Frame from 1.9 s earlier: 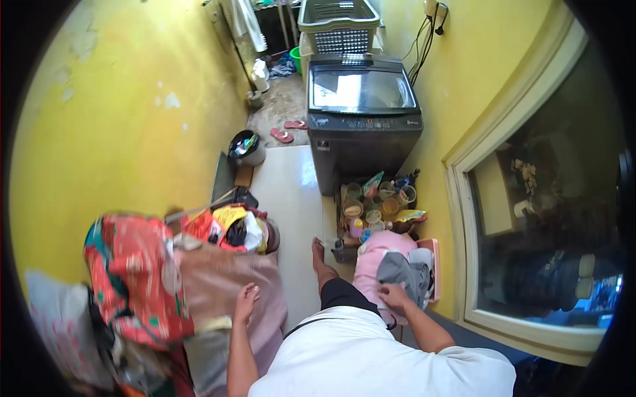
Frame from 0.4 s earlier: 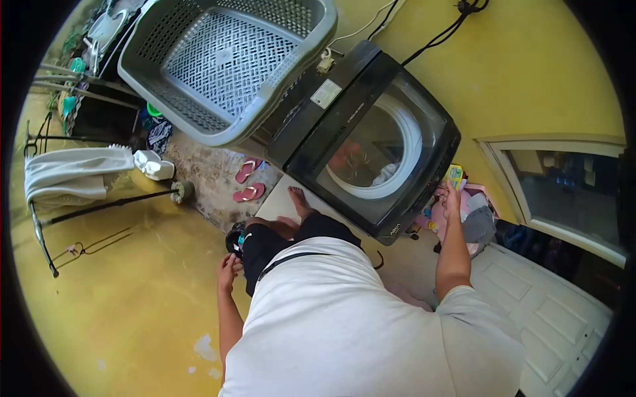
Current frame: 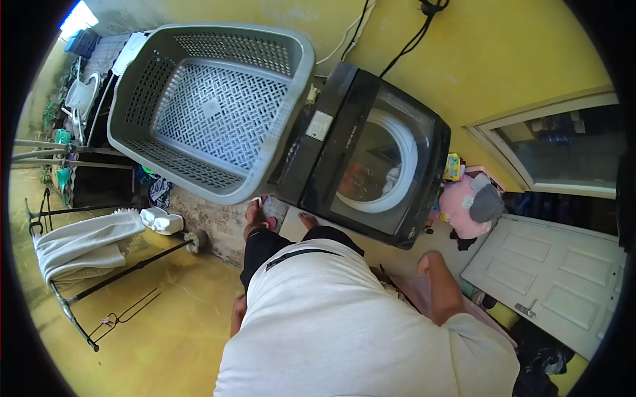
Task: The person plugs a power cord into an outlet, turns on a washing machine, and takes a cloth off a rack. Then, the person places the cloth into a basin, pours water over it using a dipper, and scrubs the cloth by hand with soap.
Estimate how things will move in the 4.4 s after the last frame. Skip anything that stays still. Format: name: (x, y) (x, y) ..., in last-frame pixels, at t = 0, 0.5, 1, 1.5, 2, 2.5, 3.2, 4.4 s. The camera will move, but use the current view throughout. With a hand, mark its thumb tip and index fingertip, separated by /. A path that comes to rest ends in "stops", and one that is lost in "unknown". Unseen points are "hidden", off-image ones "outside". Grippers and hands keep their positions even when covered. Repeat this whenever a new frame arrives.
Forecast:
left hand: (247, 292)/(249, 293) (119, 162)/(120, 158) (156, 89)/(156, 75) outside outside outside outside (336, 50)/(352, 31)
right hand: (410, 253)/(417, 256) (318, 216)/(321, 224) (306, 87)/(311, 78) outside outside outside outside (321, 97)/(332, 93)

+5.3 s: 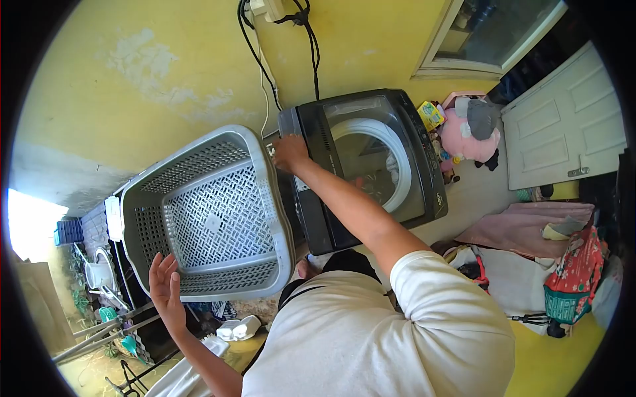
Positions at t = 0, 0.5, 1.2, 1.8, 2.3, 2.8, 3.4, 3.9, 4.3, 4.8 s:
cream cord with end connector: (271, 150) (268, 149) (274, 134) hidden hidden hidden hidden hidden hidden hidden
left hand: (176, 276)/(161, 255) (193, 289)/(178, 271) (181, 298)/(167, 281) (181, 326)/(177, 321) (232, 343)/(234, 342) (208, 330)/(210, 328) (195, 291)/(198, 292) (209, 277)/(206, 275) (208, 278)/(207, 276) (177, 322)/(170, 324)
right hand: (278, 157)/(284, 152) (280, 161)/(283, 157) (274, 159)/(273, 153) (358, 241)/(359, 222) (301, 298)/(312, 290) (259, 325)/(261, 322) (191, 277)/(192, 278) (181, 229)/(183, 227) (179, 228)/(182, 226) (187, 210)/(188, 207)

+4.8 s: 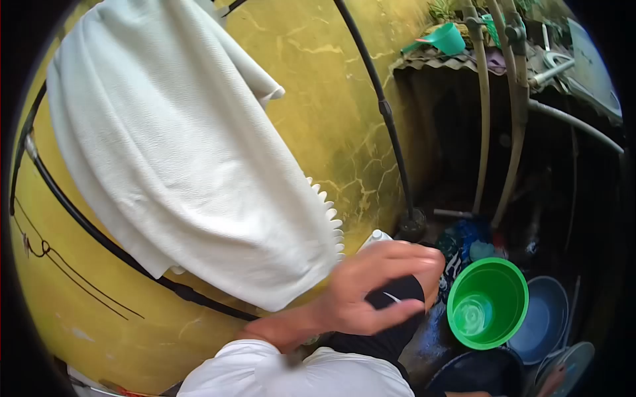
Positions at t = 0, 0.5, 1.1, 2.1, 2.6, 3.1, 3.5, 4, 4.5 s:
white cloth: (189, 154) (209, 129) (225, 112) (248, 64) (293, 58) (409, 186) (505, 251) (532, 279) (491, 298)

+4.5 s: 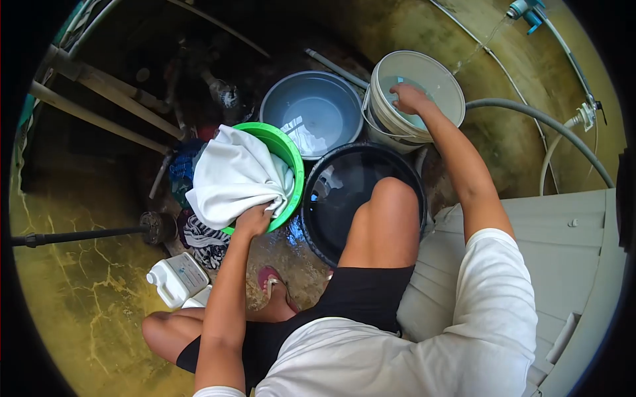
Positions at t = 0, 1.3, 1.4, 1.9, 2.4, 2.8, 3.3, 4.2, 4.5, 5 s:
white cloth: (238, 179) (260, 181) (261, 181) (252, 180) (256, 178) (260, 184) (259, 185) (253, 189) (259, 184) (259, 189)
light teal water dipper: (409, 103) (397, 97) (395, 92) (387, 82) (140, 221) (237, 155) (393, 74) (392, 73) (291, 77) (245, 130)
left hand: (272, 213)/(271, 206) (270, 202)/(264, 182) (270, 202)/(265, 184) (251, 189)/(247, 182) (257, 190)/(253, 185) (251, 187)/(242, 177) (283, 195)/(274, 164) (224, 190)/(224, 186) (266, 185)/(266, 167) (243, 186)/(242, 182)
right hand: (398, 99)/(395, 92) (409, 123)/(414, 127) (408, 124)/(413, 129) (433, 95)/(434, 108) (340, 115)/(346, 116) (302, 161)/(303, 150) (427, 94)/(431, 93) (430, 97)/(429, 102) (408, 85)/(400, 86) (305, 143)/(307, 129)

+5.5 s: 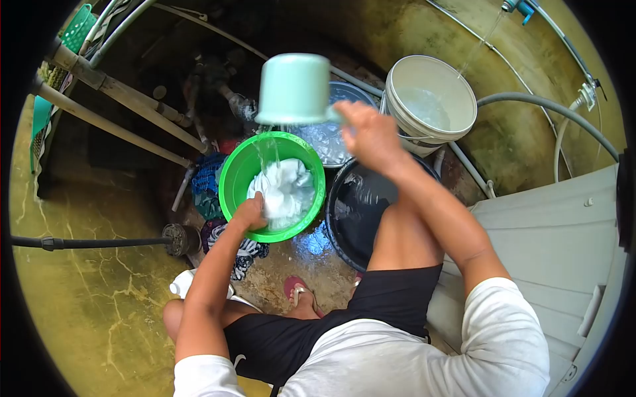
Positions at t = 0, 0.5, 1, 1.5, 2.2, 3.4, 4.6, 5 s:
white cloth: (281, 193) (284, 192) (284, 193) (264, 189) (282, 198) (283, 195) stops
light teal water dipper: (294, 89) (426, 104) (418, 105) (414, 68) (280, 123) (422, 108) (282, 113) (316, 80)
left hand: (265, 217)/(261, 192) (290, 198)/(291, 170) (291, 197)/(283, 173) (261, 210)/(243, 181) (283, 211)/(268, 197) (292, 185)/(285, 188) (292, 204)/(265, 193) (304, 218)/(292, 191)
right hand: (354, 125)/(347, 110) (441, 104)/(444, 104) (420, 118)/(422, 124) (442, 85)/(440, 91) (323, 144)/(323, 136) (424, 126)/(429, 130) (328, 134)/(326, 125) (369, 116)/(362, 102)

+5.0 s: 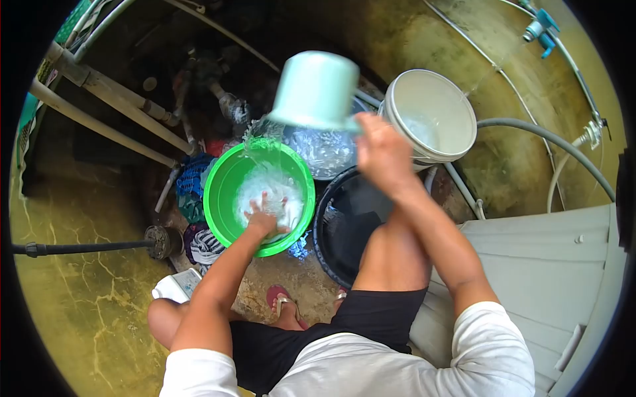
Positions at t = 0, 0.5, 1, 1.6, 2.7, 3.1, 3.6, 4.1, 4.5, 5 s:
light teal water dipper: (315, 91) (413, 122) stops
left hand: (290, 231)/(280, 202) (280, 195)/(269, 189) (274, 211)/(259, 197) (289, 217)/(289, 205) (279, 201)/(263, 197) (277, 229)/(285, 212) (289, 198)/(286, 187) (276, 221)/(273, 204) (275, 225)/(276, 190) (273, 195)/(262, 188)
right hand: (369, 138)/(364, 122) (408, 131)/(432, 144) (403, 132)/(428, 147) stops

